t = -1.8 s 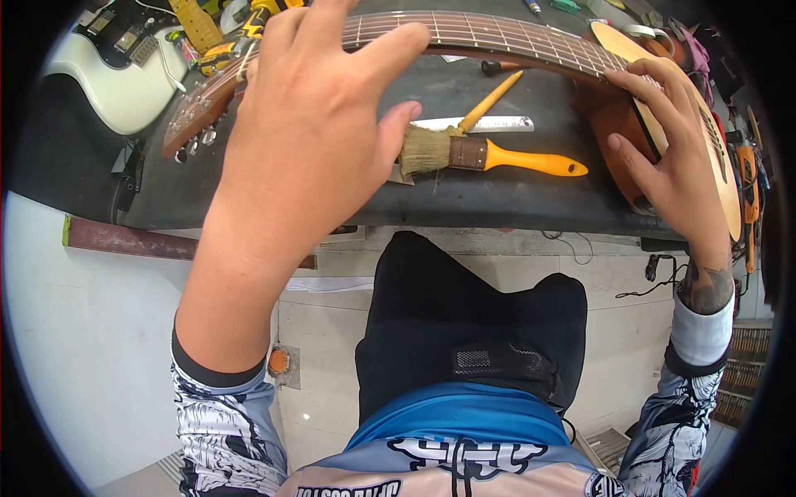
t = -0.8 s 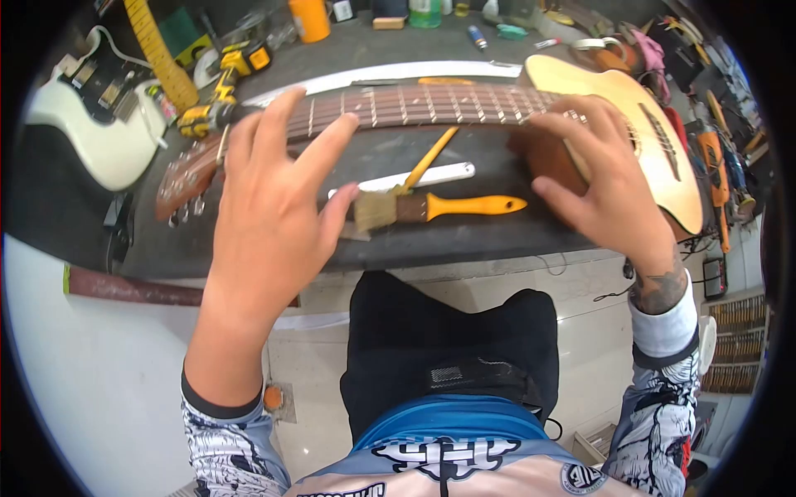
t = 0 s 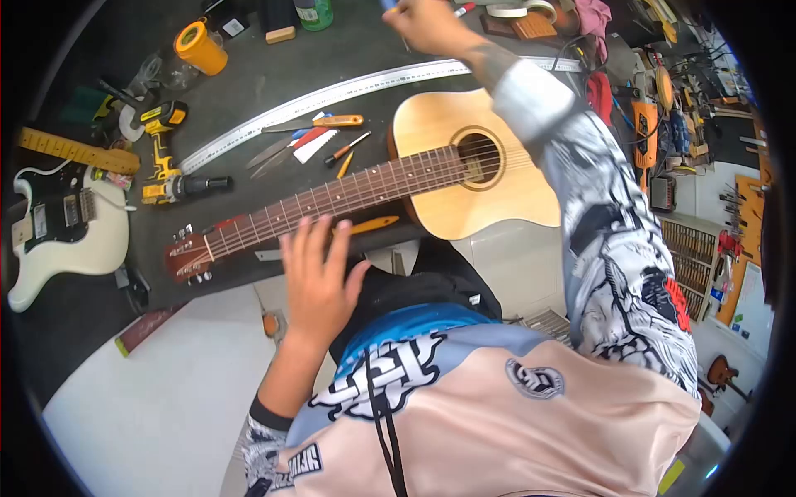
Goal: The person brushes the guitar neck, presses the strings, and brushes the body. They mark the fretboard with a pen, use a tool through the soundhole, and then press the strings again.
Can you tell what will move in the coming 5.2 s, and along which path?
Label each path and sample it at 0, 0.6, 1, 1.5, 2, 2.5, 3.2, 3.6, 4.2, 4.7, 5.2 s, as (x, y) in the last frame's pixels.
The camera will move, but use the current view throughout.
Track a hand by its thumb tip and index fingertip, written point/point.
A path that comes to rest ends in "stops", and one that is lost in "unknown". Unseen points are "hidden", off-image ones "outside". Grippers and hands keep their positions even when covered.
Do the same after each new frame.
small blue flashlight: (389, 6) (529, 106) (499, 124) (488, 127) (484, 130) (474, 121) (459, 109) (453, 109) (463, 116) (472, 132) (479, 145)
left hand: (362, 264)/(346, 221) (484, 207)/(463, 164) (482, 199)/(457, 160) (476, 201)/(458, 159) (474, 202)/(457, 157) (475, 200)/(453, 156) (464, 202)/(442, 160) stops
right hand: (389, 21)/(401, 24) (529, 129)/(518, 108) (509, 147)/(499, 119) (504, 148)/(490, 124) (500, 148)/(489, 128) (484, 141)/(477, 118) (464, 131)/(454, 114) (458, 129)/(449, 112) (461, 144)/(458, 119) (468, 155)/(467, 131) (473, 161)/(472, 140)

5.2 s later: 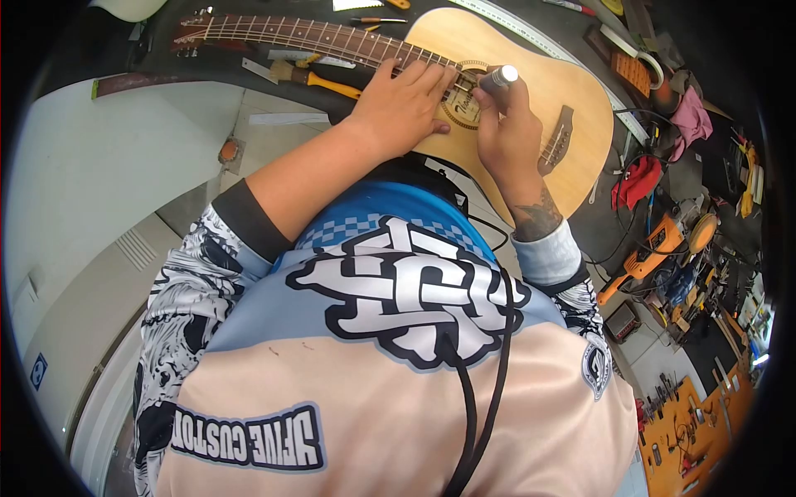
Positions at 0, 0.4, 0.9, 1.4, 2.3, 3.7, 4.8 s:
small blue flashlight: (498, 81) (497, 80) (498, 80) (499, 80) (499, 81) hidden outside
left hand: (444, 122)/(453, 68) (444, 124)/(452, 69) (445, 125)/(450, 69) (446, 127)/(451, 70) (448, 127)/(452, 68) (404, 119)/(416, 66) (258, 61)/(243, 45)
right hand: (480, 90)/(493, 70) (479, 91)/(494, 69) (477, 91)/(495, 69) (478, 91)/(496, 69) (481, 94)/(495, 73) outside (379, 98)/(368, 74)

